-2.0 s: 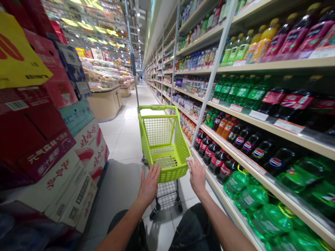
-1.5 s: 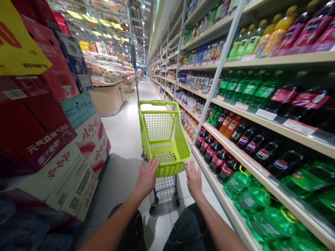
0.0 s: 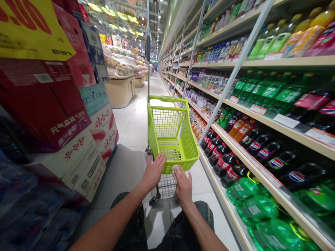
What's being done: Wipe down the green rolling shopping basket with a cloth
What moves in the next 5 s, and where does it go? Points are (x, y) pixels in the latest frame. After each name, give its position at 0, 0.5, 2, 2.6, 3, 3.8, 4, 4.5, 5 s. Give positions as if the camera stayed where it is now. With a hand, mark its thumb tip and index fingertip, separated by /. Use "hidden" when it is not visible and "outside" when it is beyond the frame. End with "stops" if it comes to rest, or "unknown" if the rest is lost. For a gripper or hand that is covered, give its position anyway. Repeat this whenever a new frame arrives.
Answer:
small white cloth: (175, 169) (193, 155) (179, 155) (183, 152) (182, 152) (180, 153) (187, 151) (196, 152) (189, 156)
right hand: (179, 179)/(172, 169) (193, 166)/(188, 156) (184, 167)/(177, 157) (182, 164)/(177, 155) (185, 160)/(180, 153) (182, 162)/(178, 155) (187, 160)/(183, 153) (192, 161)/(188, 153) (187, 165)/(183, 155)

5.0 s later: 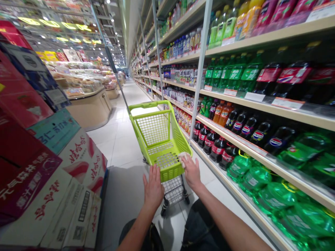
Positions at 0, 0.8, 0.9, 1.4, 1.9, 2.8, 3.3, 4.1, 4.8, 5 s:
green rolling shopping basket: (160, 142) (160, 142) (159, 142) (160, 141) (159, 141) (148, 149) (140, 149) (138, 151) (146, 147) (148, 147)
small white cloth: (183, 158) (187, 154) (173, 161) (172, 161) (184, 156) (192, 151) (177, 143) (148, 151) (126, 147) (155, 144)
left hand: (157, 185)/(158, 168) (154, 183)/(157, 169) (154, 182)/(157, 169) (154, 178)/(159, 168) (167, 172)/(170, 172) (147, 168)/(148, 152) (139, 163)/(138, 150) (137, 166)/(141, 155) (114, 163)/(110, 147) (117, 162)/(112, 147)
right hand: (184, 168)/(178, 160) (187, 165)/(180, 157) (178, 170)/(170, 164) (182, 169)/(173, 162) (190, 162)/(183, 156) (191, 159)/(185, 151) (178, 150)/(172, 144) (157, 159)/(149, 152) (135, 156)/(127, 150) (153, 152)/(147, 145)

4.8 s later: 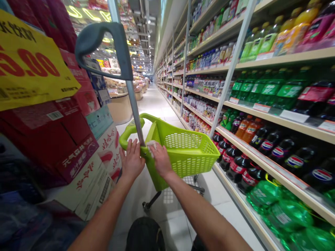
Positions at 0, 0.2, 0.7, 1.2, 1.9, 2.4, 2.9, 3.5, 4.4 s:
small white cloth: (152, 145) (176, 148) (179, 148) (186, 151) (211, 154) (213, 154) (207, 153) (191, 154) (179, 153)
left hand: (141, 156)/(141, 142) (144, 156)/(142, 142) (142, 154)/(140, 142) (162, 163)/(165, 151) (164, 164)/(166, 152) (164, 164)/(166, 152) (163, 165)/(166, 152) stops
right hand: (158, 155)/(152, 147) (173, 155)/(169, 147) (177, 156)/(173, 149) (189, 161)/(184, 152) (211, 162)/(207, 155) (209, 161)/(205, 154) (205, 162)/(201, 154) (198, 165)/(191, 156) (186, 164)/(180, 156)

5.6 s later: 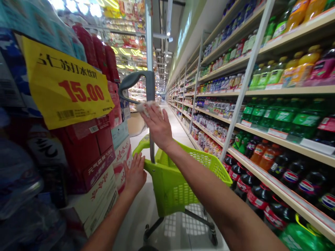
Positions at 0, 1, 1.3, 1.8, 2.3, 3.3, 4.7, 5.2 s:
green rolling shopping basket: (179, 174) (179, 173) (179, 173) (180, 172) (180, 171) (181, 169) (180, 167) (180, 167)
small white cloth: (147, 107) (148, 138) (150, 137) (152, 154) (159, 167) (175, 182) (210, 187) (222, 194)
left hand: (141, 170)/(145, 156) (141, 171)/(145, 157) (141, 172)/(144, 157) (142, 173)/(145, 157) (146, 178)/(147, 161) (164, 182)/(168, 167) (187, 187)/(191, 175) (186, 189)/(191, 176)
right hand: (150, 126)/(142, 118) (152, 153)/(146, 147) (155, 157)/(148, 150) (155, 167)/(149, 161) (160, 186)/(155, 178) (176, 192)/(171, 185) (215, 198)/(206, 191) (229, 204)/(218, 192)

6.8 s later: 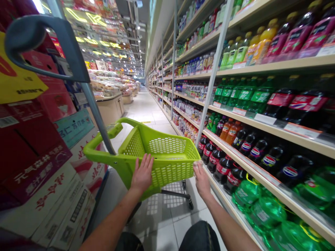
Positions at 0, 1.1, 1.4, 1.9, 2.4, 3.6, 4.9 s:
small white cloth: (197, 165) (174, 166) (167, 177) (160, 173) (149, 165) (124, 180) (185, 158)
left hand: (150, 171)/(153, 158) (150, 173)/(154, 159) (150, 175)/(154, 160) (141, 177)/(147, 162) (125, 183)/(131, 167) (105, 187)/(106, 170) (131, 168)/(135, 155)
right hand: (200, 175)/(192, 166) (177, 177)/(171, 168) (170, 183)/(161, 176) (164, 180)/(156, 174) (154, 175)/(146, 169) (124, 186)/(118, 182) (188, 164)/(182, 156)

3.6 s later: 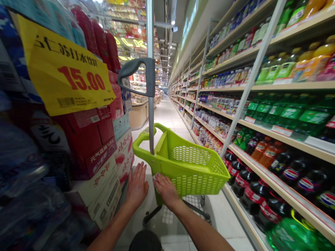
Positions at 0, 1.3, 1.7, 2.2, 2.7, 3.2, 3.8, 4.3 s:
small white cloth: (157, 178) (213, 170) (199, 165) (203, 167) (214, 172) (228, 168) (221, 172) (207, 170)
left hand: (143, 180)/(145, 165) (165, 168)/(169, 157) stops
right hand: (157, 184)/(152, 179) (216, 178)/(210, 168) (200, 178)/(195, 168) (204, 179)/(198, 167) (214, 176)/(216, 172) (230, 173)/(225, 170) (227, 179)/(222, 170) (206, 179)/(203, 167)

